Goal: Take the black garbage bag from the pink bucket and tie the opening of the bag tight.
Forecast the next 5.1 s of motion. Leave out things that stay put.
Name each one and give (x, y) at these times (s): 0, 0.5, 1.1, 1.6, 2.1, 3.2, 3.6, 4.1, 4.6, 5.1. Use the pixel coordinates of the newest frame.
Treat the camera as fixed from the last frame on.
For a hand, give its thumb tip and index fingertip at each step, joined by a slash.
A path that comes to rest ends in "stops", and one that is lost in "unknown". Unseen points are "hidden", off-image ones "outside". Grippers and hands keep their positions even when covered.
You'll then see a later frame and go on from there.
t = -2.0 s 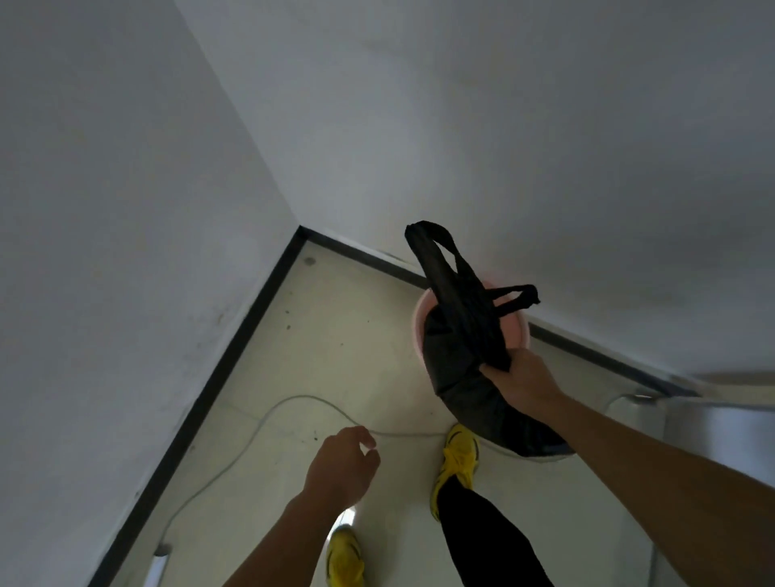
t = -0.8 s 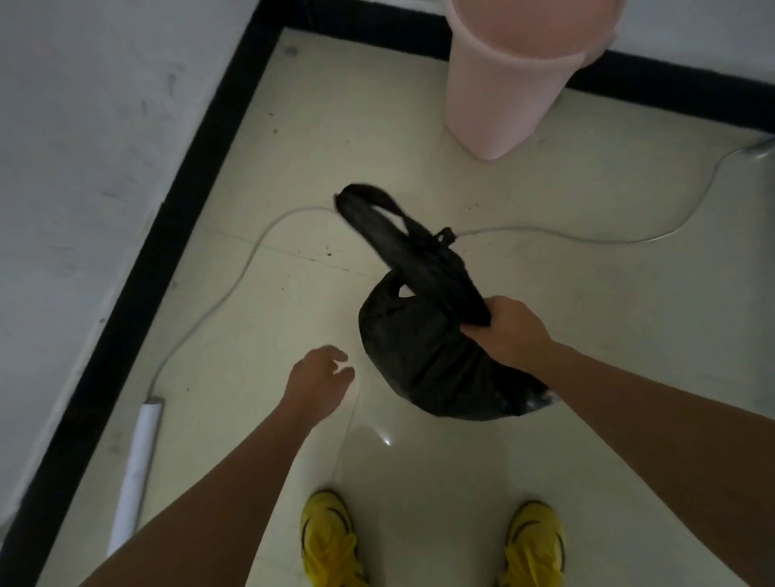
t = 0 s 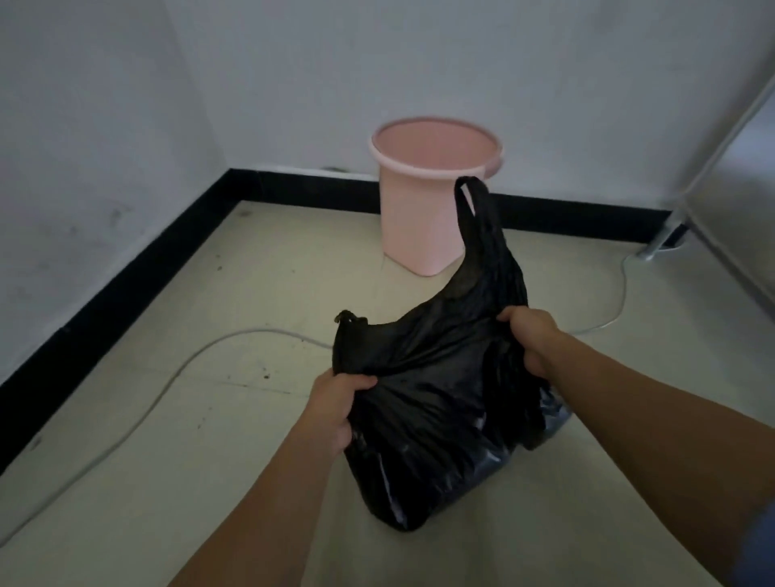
black garbage bag: (436, 411) (397, 422) (399, 427) (415, 460) (418, 468) (411, 449) (403, 447) (415, 435) (413, 424) (420, 444)
left hand: (381, 388)/(380, 370) (359, 337)/(366, 347) (338, 325)/(357, 339) (376, 366)/(376, 368) (401, 393)/(395, 398) (347, 366)/(359, 353) (372, 342)/(362, 352) (302, 360)/(292, 372) (339, 321)/(346, 341) (383, 380)/(352, 382)
right hand: (496, 323)/(495, 324) (434, 331)/(424, 346) (442, 293)/(420, 306) (423, 387)/(417, 390) (435, 319)/(420, 339) (407, 360)/(423, 356) (420, 340)/(425, 341) (546, 338)/(534, 358) (533, 317)/(515, 337) (541, 302)/(525, 325)

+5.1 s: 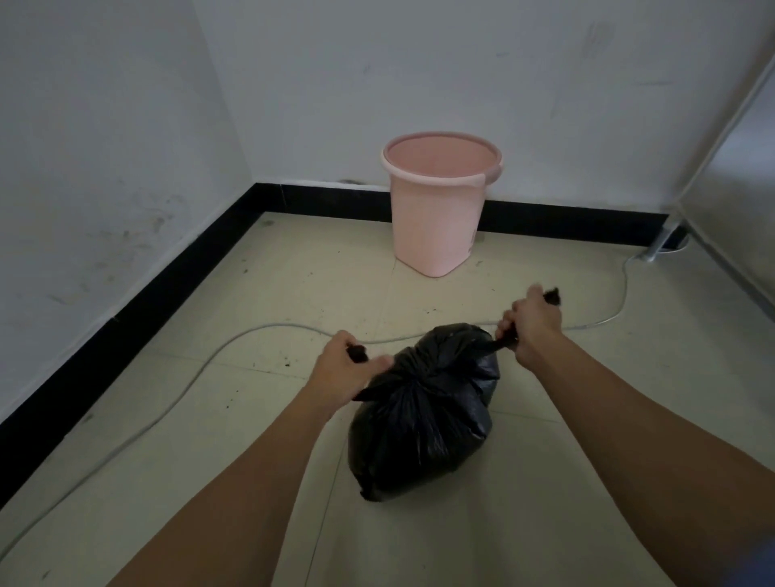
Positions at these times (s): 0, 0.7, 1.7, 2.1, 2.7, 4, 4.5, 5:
black garbage bag: (424, 411) (409, 425) (411, 424) (399, 429) (396, 421) (404, 442) (418, 443) (411, 418)
left hand: (391, 354)/(364, 356) (398, 387)/(390, 389) (375, 269)/(392, 290) (357, 342)/(359, 350) (388, 372)/(390, 372) (401, 368)/(386, 369) (410, 368)/(412, 360) (413, 364)/(425, 352)
right hand: (533, 287)/(517, 307) (420, 326)/(430, 339) (394, 353)/(417, 372) (406, 346)/(414, 374) (418, 335)/(411, 348) (452, 329)/(458, 342) (474, 349)/(469, 358) (481, 330)/(469, 339)

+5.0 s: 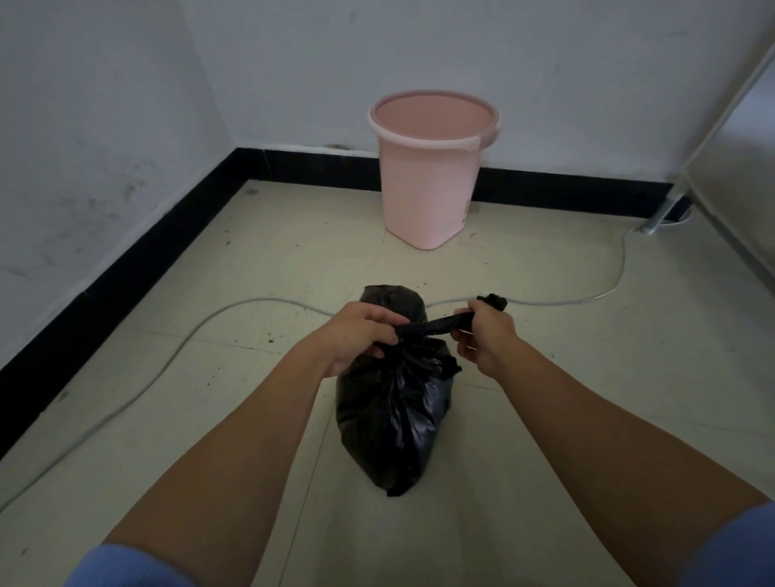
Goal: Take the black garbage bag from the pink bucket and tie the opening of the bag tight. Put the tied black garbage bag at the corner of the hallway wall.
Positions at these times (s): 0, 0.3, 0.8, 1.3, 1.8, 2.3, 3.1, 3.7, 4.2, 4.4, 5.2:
black garbage bag: (394, 397) (395, 391) (396, 392) (386, 398) (420, 477) outside hidden hidden hidden hidden hidden
left hand: (396, 342)/(410, 329) (384, 346)/(383, 338) (345, 344)/(349, 335) (285, 372)/(292, 372) (154, 533)/(155, 538) unknown
right hand: (470, 306)/(457, 315) (488, 291)/(477, 303) (431, 291)/(443, 261) (372, 374)/(404, 379) (382, 430)/(413, 404) unknown

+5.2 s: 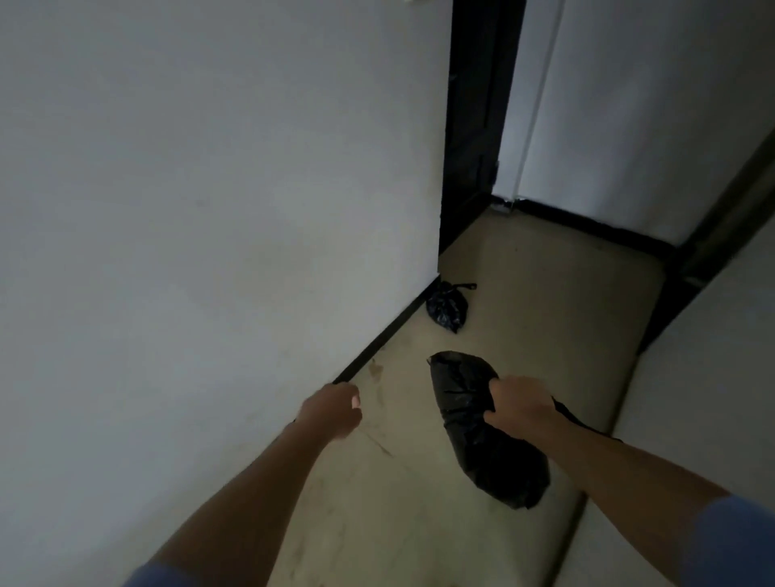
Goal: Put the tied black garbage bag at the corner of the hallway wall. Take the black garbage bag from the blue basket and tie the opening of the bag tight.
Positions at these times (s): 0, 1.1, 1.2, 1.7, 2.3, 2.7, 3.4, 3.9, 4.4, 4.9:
black garbage bag: (482, 430) (450, 302) (447, 302) (427, 330) (425, 335) (425, 335) (425, 335) hidden hidden hidden
left hand: (356, 408)/(359, 406) (406, 262)/(406, 267) (408, 267)/(408, 272) (407, 317)/(407, 320) (417, 286)/(418, 290) (418, 258)/(418, 263) (280, 390)/(272, 398) outside unknown
right hand: (482, 406)/(500, 399) (447, 269)/(457, 268) (444, 270)/(454, 269) (426, 309)/(433, 309) (449, 282)/(451, 284) (451, 247)/(453, 249) (291, 298)/(286, 304) outside unknown

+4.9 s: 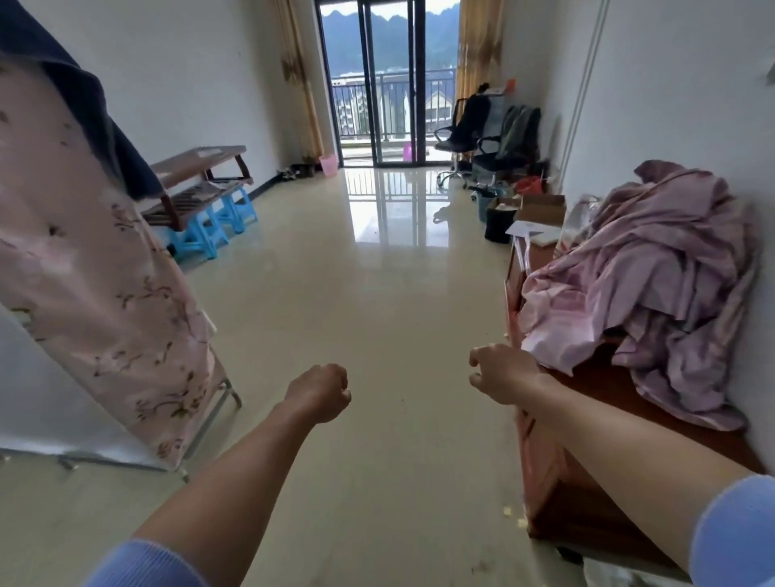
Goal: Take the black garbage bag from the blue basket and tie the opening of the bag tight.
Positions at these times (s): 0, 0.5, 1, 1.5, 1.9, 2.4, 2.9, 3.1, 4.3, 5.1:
left hand: (348, 388)/(346, 385) (369, 250)/(368, 252) (356, 199)/(354, 202) (381, 159)/(380, 162) (388, 142)/(388, 145) (402, 131)/(401, 134) (434, 131)/(434, 133) (441, 127)/(441, 129) (477, 168)/(477, 170) (473, 180)/(473, 183)
right hand: (473, 374)/(472, 364) (444, 250)/(448, 249) (406, 197)/(408, 197) (419, 165)/(423, 165) (423, 147)/(426, 148) (432, 137)/(436, 138) (458, 138)/(461, 139) (465, 135)/(467, 137) (489, 178)/(491, 179) (493, 187)/(495, 189)

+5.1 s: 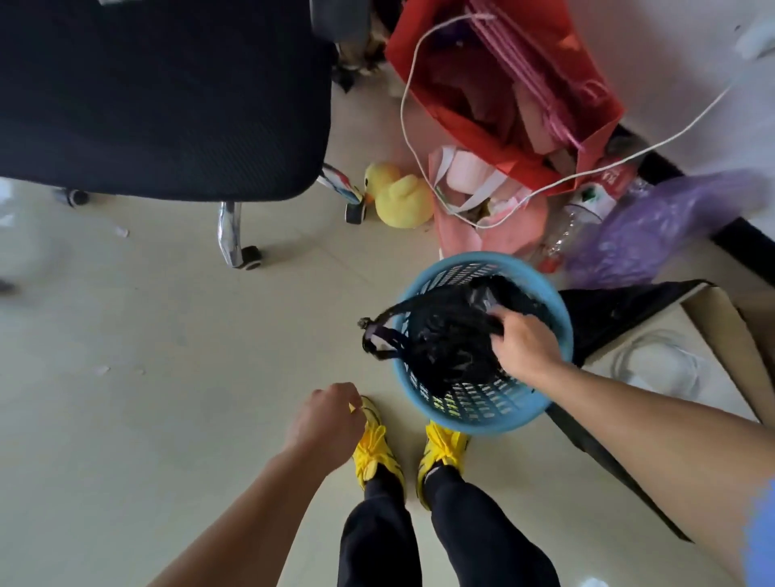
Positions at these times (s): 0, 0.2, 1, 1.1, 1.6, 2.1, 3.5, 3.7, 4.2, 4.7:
black garbage bag: (454, 339) (476, 345) outside outside (275, 493) (292, 455) (266, 477) (277, 474) (264, 498) (268, 486)
left hand: (353, 405)/(359, 400) (342, 430)/(354, 429) outside outside (224, 500)/(216, 508) (256, 430)/(254, 424) (206, 474)/(217, 453) (176, 463)/(197, 478) (185, 443)/(198, 464) (177, 438)/(191, 427)
right hand: (492, 332)/(484, 313) (534, 308)/(528, 295) outside outside (324, 450)/(330, 443) (329, 393)/(333, 385) (312, 420)/(318, 403) (335, 410)/(336, 392) (250, 494)/(256, 449) (254, 501)/(254, 453)

